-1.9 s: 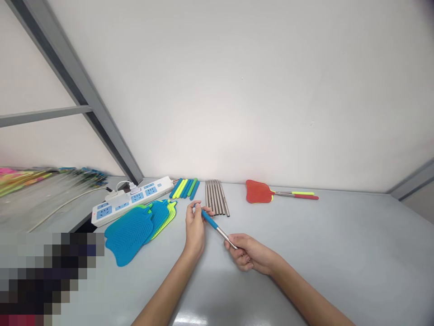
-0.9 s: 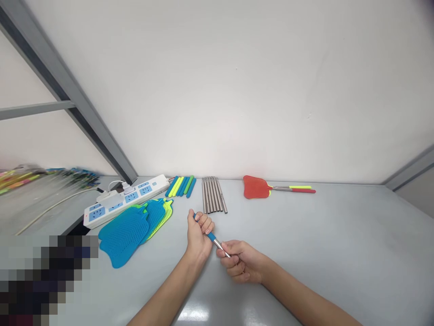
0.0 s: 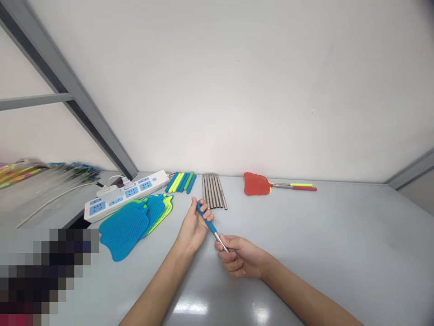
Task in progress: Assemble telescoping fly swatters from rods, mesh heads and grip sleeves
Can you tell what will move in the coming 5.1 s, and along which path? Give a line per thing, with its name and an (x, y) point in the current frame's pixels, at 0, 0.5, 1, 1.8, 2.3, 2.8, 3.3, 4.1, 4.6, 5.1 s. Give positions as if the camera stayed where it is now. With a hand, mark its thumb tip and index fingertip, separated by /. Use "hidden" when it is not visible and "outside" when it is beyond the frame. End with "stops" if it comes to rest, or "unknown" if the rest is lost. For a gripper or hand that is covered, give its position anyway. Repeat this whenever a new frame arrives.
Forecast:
telescoping metal rod: (222, 244) (223, 247) (224, 249) (226, 246) (224, 248) (222, 248) (223, 248) (232, 254) stops
left hand: (198, 197)/(202, 203) (196, 203)/(193, 217) (199, 203)/(195, 216) (201, 200)/(208, 207) (201, 201)/(208, 208) (199, 200)/(206, 208) (201, 202)/(206, 205) (207, 201)/(211, 193) (207, 202)/(211, 195) (202, 200)/(204, 204)

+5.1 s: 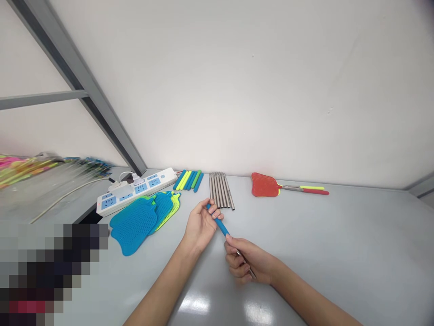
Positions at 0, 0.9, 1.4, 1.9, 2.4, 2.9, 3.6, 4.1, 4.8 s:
left hand: (210, 200)/(212, 203) (209, 200)/(206, 210) (212, 202)/(205, 215) (212, 202)/(205, 214) (211, 201)/(205, 213) (212, 202)/(204, 213) (211, 202)/(206, 212) stops
right hand: (230, 235)/(238, 254) (228, 242)/(237, 258) (231, 240)/(241, 258) (231, 237)/(240, 257) (230, 238)/(239, 256) (230, 238)/(239, 256) (229, 238)/(236, 257) (230, 236)/(230, 255) (229, 237)/(225, 251)

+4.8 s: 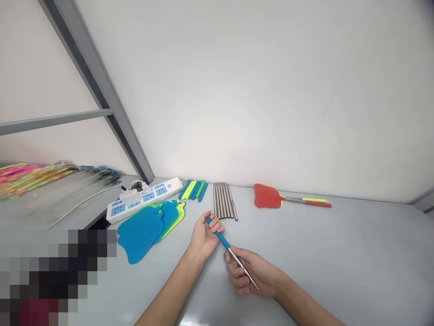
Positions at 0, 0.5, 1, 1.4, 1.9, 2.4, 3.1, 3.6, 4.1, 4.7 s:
blue grip sleeve: (218, 234) (223, 234) (235, 227) (236, 227) (238, 219) (240, 219) (242, 220) (271, 205) (297, 214) (302, 216)
telescoping metal rod: (244, 268) (238, 277) (245, 266) (247, 267) (246, 261) (245, 258) (249, 264) (258, 250) (257, 225) (260, 222)
blue mesh swatter head: (140, 233) (140, 233) (140, 233) (140, 233) (140, 233) (140, 233) (140, 233) (140, 233) (140, 240) (217, 248)
left hand: (212, 212)/(211, 218) (216, 212)/(220, 215) (228, 199)/(232, 207) (231, 200)/(233, 209) (235, 196)/(240, 203) (243, 193)/(245, 195) (244, 194)/(247, 202) (196, 205)/(191, 205) (163, 217)/(160, 218) (226, 217)/(221, 223)
right hand: (233, 246)/(230, 261) (231, 251)/(227, 261) (240, 242)/(237, 251) (242, 239)/(237, 246) (242, 235)/(235, 239) (243, 233)/(234, 238) (249, 242)/(242, 253) (264, 224)/(259, 236) (273, 218)/(266, 225) (276, 217)/(268, 221)

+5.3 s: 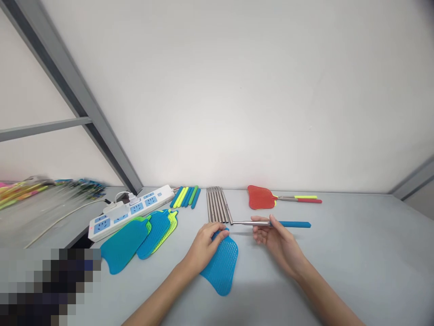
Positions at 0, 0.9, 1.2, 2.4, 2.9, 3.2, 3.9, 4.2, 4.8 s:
blue grip sleeve: (292, 224) (294, 233) (290, 236) (288, 232) (286, 230) (284, 232) (281, 235) (279, 234) (297, 227)
telescoping metal rod: (252, 223) (252, 229) (249, 235) (248, 236) (249, 243) (248, 245) (245, 243) (242, 244) (261, 227)
blue mesh swatter head: (220, 263) (205, 263) (211, 268) (212, 266) (204, 261) (201, 260) (197, 252) (198, 255) (218, 233)
left hand: (227, 231)/(229, 235) (222, 238)/(225, 249) (221, 241)/(226, 248) (227, 240)/(230, 250) (231, 253)/(232, 256) (231, 253)/(230, 257) (227, 244)/(238, 231) (223, 235)/(232, 222) (210, 217)/(217, 216)
right hand: (272, 218)/(254, 218) (276, 217)/(261, 228) (274, 219)/(258, 234) (271, 219)/(258, 234) (269, 220)/(257, 239) (266, 222)/(254, 242) (261, 226)/(248, 234) (260, 227)/(248, 234) (279, 216)/(273, 225)

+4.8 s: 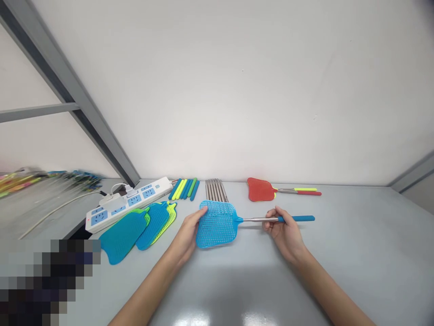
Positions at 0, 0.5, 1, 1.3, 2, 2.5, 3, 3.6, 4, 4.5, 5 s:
blue grip sleeve: (297, 218) (302, 217) (309, 214) (317, 212) (307, 210) (305, 211) (307, 216) (303, 218) (306, 219) (309, 220) (312, 221)
telescoping metal rod: (260, 219) (267, 221) (276, 228) (281, 224) (273, 222) (271, 224) (272, 228) (271, 229) (272, 230) stops
blue mesh swatter head: (217, 225) (224, 232) (234, 252) (239, 246) (232, 245) (231, 244) (231, 246) stops
left hand: (209, 209)/(216, 208) (218, 216)/(230, 215) (227, 227)/(241, 228) (229, 229)/(243, 227) (229, 231)/(238, 229) (232, 231)/(238, 230) (232, 233)/(237, 233) (233, 233)/(236, 232) (234, 234)/(237, 233) stops
right hand: (278, 207)/(273, 216) (285, 206)/(282, 218) (291, 205)/(292, 223) (297, 203)/(298, 220) (290, 201)/(283, 218) (289, 202)/(292, 216) (288, 207)/(291, 224) (285, 210)/(288, 227) (286, 210)/(288, 228) (287, 211)/(290, 231) (289, 210)/(293, 231)

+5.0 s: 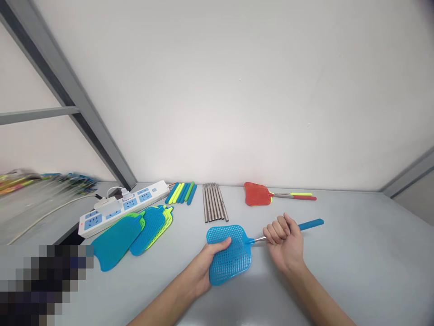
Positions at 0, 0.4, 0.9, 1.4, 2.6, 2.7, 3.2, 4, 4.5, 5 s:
blue grip sleeve: (307, 225) (308, 224) (306, 226) (306, 227) (305, 227) (305, 227) (305, 227) (296, 223) (286, 236) (274, 241)
telescoping metal rod: (271, 236) (274, 236) (271, 235) (270, 234) (269, 235) (269, 235) (269, 235) (269, 235) (262, 242) (257, 249)
blue mesh swatter head: (229, 254) (233, 258) (230, 249) (229, 247) (228, 249) (228, 249) (228, 248) (232, 259) (226, 258) (221, 274)
left hand: (230, 239)/(237, 239) (233, 242)/(237, 240) (226, 231)/(238, 230) (224, 226)/(231, 220) (222, 226)/(229, 219) (222, 226)/(229, 219) (221, 224)/(229, 218) (228, 235)/(237, 237) (226, 234)/(233, 238) (213, 231)/(207, 233)
right hand: (285, 215)/(289, 236) (288, 214)/(292, 234) (284, 215)/(288, 233) (282, 216)/(287, 233) (282, 216)/(287, 233) (281, 216)/(287, 233) (281, 216)/(286, 233) (277, 215)/(284, 229) (324, 213)/(326, 209) (246, 207)/(242, 204)

